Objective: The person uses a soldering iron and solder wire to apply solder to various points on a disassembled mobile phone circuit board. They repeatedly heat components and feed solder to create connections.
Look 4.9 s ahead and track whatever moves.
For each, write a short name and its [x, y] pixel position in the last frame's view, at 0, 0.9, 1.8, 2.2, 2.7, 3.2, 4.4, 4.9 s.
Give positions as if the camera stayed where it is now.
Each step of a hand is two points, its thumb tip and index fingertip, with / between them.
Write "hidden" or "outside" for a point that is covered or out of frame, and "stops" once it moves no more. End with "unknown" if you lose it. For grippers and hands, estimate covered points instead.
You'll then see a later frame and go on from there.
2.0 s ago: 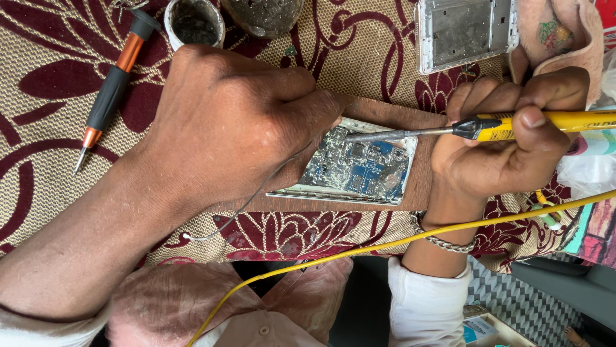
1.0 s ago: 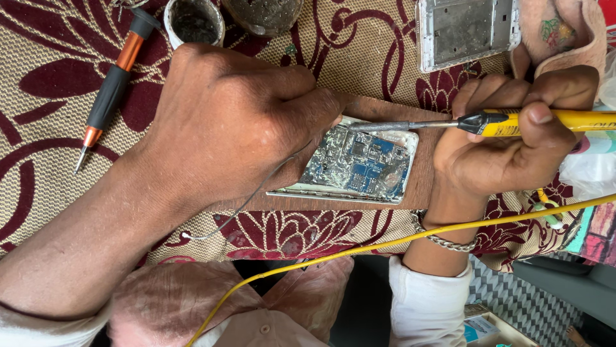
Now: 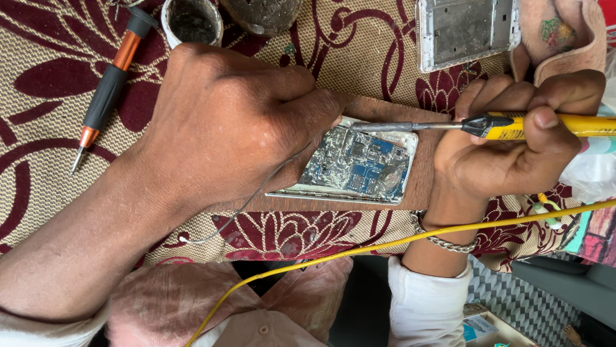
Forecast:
yellow soldering iron: [488, 126] [481, 127] [476, 133] [474, 134] [474, 133] [480, 128] [483, 126] [485, 126]
left hand: [312, 122]/[333, 104] [304, 126]/[336, 102] [308, 125]/[332, 103] [310, 123]/[334, 103] [304, 124]/[327, 107] [303, 125]/[329, 105] [302, 128]/[334, 104] [298, 131]/[334, 102]
right hand: [545, 107]/[539, 111] [534, 106]/[533, 107] [528, 113]/[529, 108] [527, 115]/[527, 110] [527, 117]/[529, 107] [534, 113]/[530, 111] [534, 110]/[531, 112] [540, 110]/[535, 114]

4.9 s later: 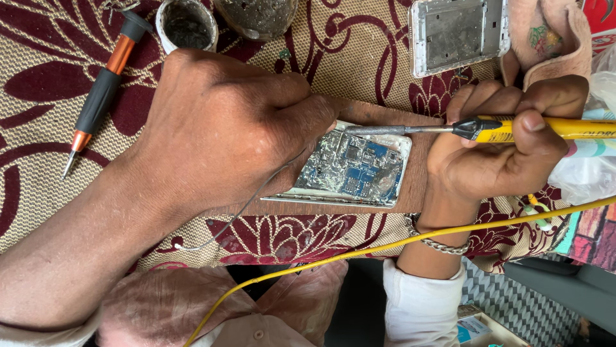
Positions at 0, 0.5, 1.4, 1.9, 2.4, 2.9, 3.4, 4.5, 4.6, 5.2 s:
yellow soldering iron: [478, 129] [479, 129] [468, 137] [470, 134] [475, 130] stops
left hand: [295, 134]/[330, 105] [292, 136]/[326, 109] [294, 137]/[333, 107] [298, 131]/[337, 102] [291, 135]/[332, 105] [300, 128]/[327, 107] [298, 134]/[332, 105] [308, 131]/[325, 111] [311, 127]/[332, 106] [304, 128]/[334, 104]
right hand: [531, 114]/[527, 118] [528, 115]/[527, 119] [522, 128]/[516, 117] [524, 123]/[520, 117] [526, 120]/[522, 114] [529, 117]/[523, 115] stops

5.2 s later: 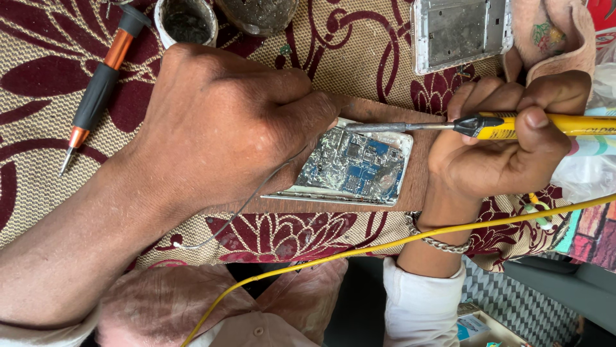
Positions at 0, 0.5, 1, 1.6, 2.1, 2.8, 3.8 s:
right hand: [534, 110]/[527, 115] [530, 111]/[528, 117] [539, 112]/[534, 113] [526, 121]/[520, 110] [525, 113]/[519, 111] stops

